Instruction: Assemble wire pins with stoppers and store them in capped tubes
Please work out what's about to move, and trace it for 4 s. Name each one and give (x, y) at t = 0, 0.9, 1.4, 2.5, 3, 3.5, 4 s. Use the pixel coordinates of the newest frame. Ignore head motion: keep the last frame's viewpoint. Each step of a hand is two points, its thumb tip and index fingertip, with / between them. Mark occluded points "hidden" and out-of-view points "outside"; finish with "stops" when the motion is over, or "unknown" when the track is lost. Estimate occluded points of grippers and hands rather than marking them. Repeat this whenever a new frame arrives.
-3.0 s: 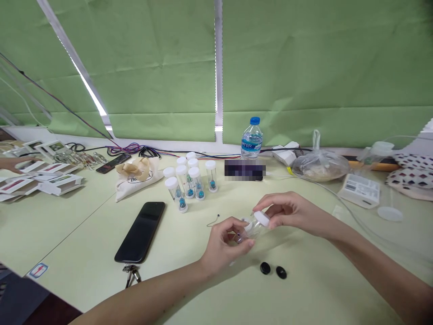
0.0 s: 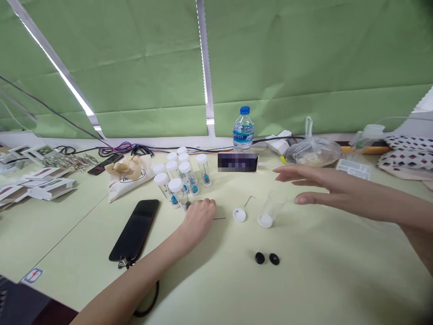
white plastic cap: (239, 214) (240, 215) (241, 220) (238, 215) (223, 204) (223, 202) (219, 202)
black oval stopper: (274, 259) (274, 259) (274, 259) (274, 259) (282, 264) stops
left hand: (203, 211)/(209, 213) (242, 226)/(237, 212) (239, 227)/(241, 221) (240, 221)/(237, 213) (223, 208)/(223, 206) (221, 205)/(224, 199) (244, 232)/(247, 236)
right hand: (295, 196)/(277, 169) (319, 238)/(288, 211) unknown

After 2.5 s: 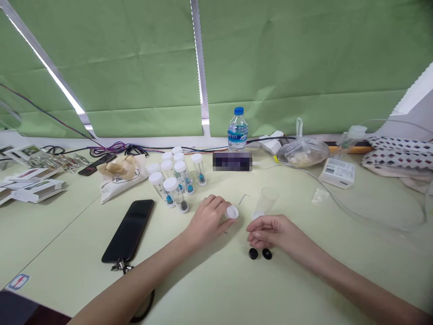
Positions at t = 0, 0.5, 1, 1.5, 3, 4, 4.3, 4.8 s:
white plastic cap: (232, 212) (218, 202) (218, 200) stops
wire pin with dangling bead: (206, 213) (206, 213) (206, 213) hidden hidden (246, 220) (262, 233) (258, 246)
left hand: (234, 219)/(232, 211) (218, 207)/(218, 205) (216, 203)/(219, 198) (238, 229)/(241, 233) (224, 231)/(219, 238) (231, 211)/(233, 217) (259, 261)/(252, 243) (258, 263)/(255, 256)
right hand: (252, 232)/(248, 234) (260, 233)/(255, 242) (258, 231)/(258, 239) (256, 232)/(252, 240) (290, 190)/(286, 204) (263, 219)/(259, 216) (276, 228)/(276, 238) (276, 246)/(274, 256)

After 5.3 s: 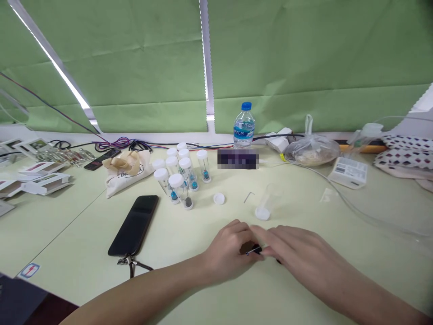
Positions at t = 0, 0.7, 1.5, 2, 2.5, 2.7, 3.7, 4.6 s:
empty clear tube with white base: (268, 202) (281, 190) (282, 187) stops
wire pin with dangling bead: (252, 251) (247, 241) (233, 220) (237, 210) stops
black oval stopper: (257, 248) (251, 238) (237, 220) stops
small L-shaped hex key: (248, 196) (248, 196) (244, 198) (265, 218) (269, 214) (270, 213) (275, 227) (270, 225)
left hand: (262, 256)/(258, 254) (253, 246)/(253, 241) (245, 233)/(236, 220) (250, 248)/(259, 248) (246, 238)/(253, 231) (247, 237)/(255, 233) (266, 218)/(259, 232) (266, 220)/(255, 232)
right hand: (278, 244)/(256, 235) (277, 194)/(282, 181) (257, 198)/(251, 202) (274, 221)/(272, 227) (276, 217)/(273, 223) (276, 216)/(274, 223) (279, 229)/(276, 234) (283, 228)/(271, 233)

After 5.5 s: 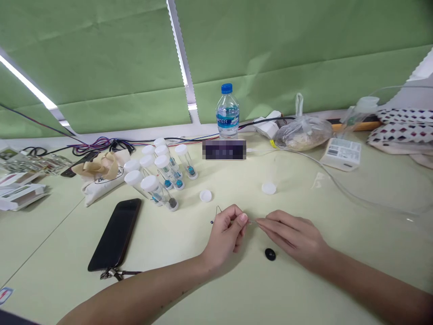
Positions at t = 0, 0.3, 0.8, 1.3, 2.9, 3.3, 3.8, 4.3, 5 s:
small L-shaped hex key: (254, 223) (255, 222) (256, 225) (256, 225) (321, 164) (285, 197) (260, 228) (257, 228) (255, 229)
left hand: (247, 212)/(243, 227) (248, 213)/(244, 229) (250, 214)/(244, 230) (250, 214)/(248, 230) (303, 210)/(303, 211) (287, 219)/(278, 231) (251, 215)/(244, 229) (251, 218)/(244, 232) (261, 236)/(254, 234)
right hand: (269, 227)/(258, 225) (269, 226)/(260, 227) (267, 228)/(262, 229) (268, 228)/(261, 229) (333, 166)/(326, 172) (292, 202)/(289, 207) (269, 232)/(265, 237) (265, 231)/(264, 239) (260, 229)/(264, 242)

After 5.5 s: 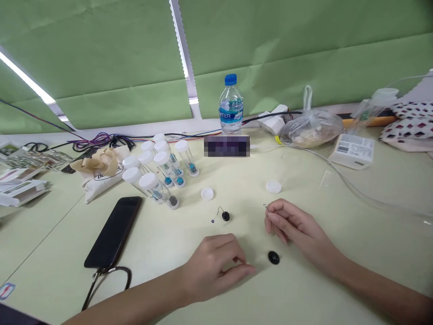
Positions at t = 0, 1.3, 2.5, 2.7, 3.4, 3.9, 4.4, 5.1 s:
wire pin with dangling bead: (220, 208) (229, 192) (236, 193) (237, 195) (225, 200) (233, 196) (234, 202) (232, 205)
black oval stopper: (226, 216) (232, 205) (236, 212) (236, 213) (236, 217) (236, 221) (235, 224) (235, 227)
small L-shaped hex key: (266, 208) (245, 204) (246, 214) (246, 215) (244, 217) (245, 218) (244, 220) (243, 222)
left hand: (248, 271)/(245, 271) (238, 213)/(237, 205) (242, 218)/(241, 213) (243, 220)/(240, 214) (240, 217)/(241, 219) (239, 218)/(238, 219) (238, 219)/(239, 220) (240, 225)/(238, 222)
right hand: (270, 212)/(270, 221) (248, 207)/(250, 214) (253, 219)/(253, 226) (253, 219)/(253, 227) (249, 219)/(250, 229) (253, 219)/(251, 228) (258, 223)/(253, 229) (256, 222)/(254, 232)

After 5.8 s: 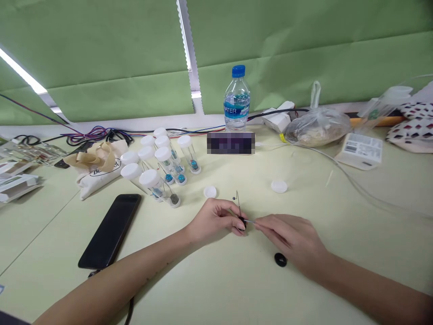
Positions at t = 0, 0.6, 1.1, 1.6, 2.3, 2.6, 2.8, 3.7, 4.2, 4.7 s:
black oval stopper: (242, 224) (243, 221) (242, 221) (242, 219) (242, 220) (242, 220) (243, 220) (239, 219) (237, 212) (238, 215)
left hand: (248, 227)/(246, 222) (249, 227)/(247, 220) (250, 227)/(247, 220) (250, 227)/(248, 218) (251, 230)/(251, 225) (252, 230)/(250, 226) (252, 231)/(249, 226) (248, 224)/(250, 227) (246, 217)/(243, 217) (248, 223)/(246, 219)
right hand: (264, 224)/(258, 232) (264, 222)/(259, 229) (264, 223)/(259, 230) (263, 221)/(257, 225) (258, 219)/(259, 232) (261, 220)/(259, 229) (262, 222)/(259, 229) (257, 221)/(254, 230) (267, 219)/(255, 221) (265, 217)/(254, 218)

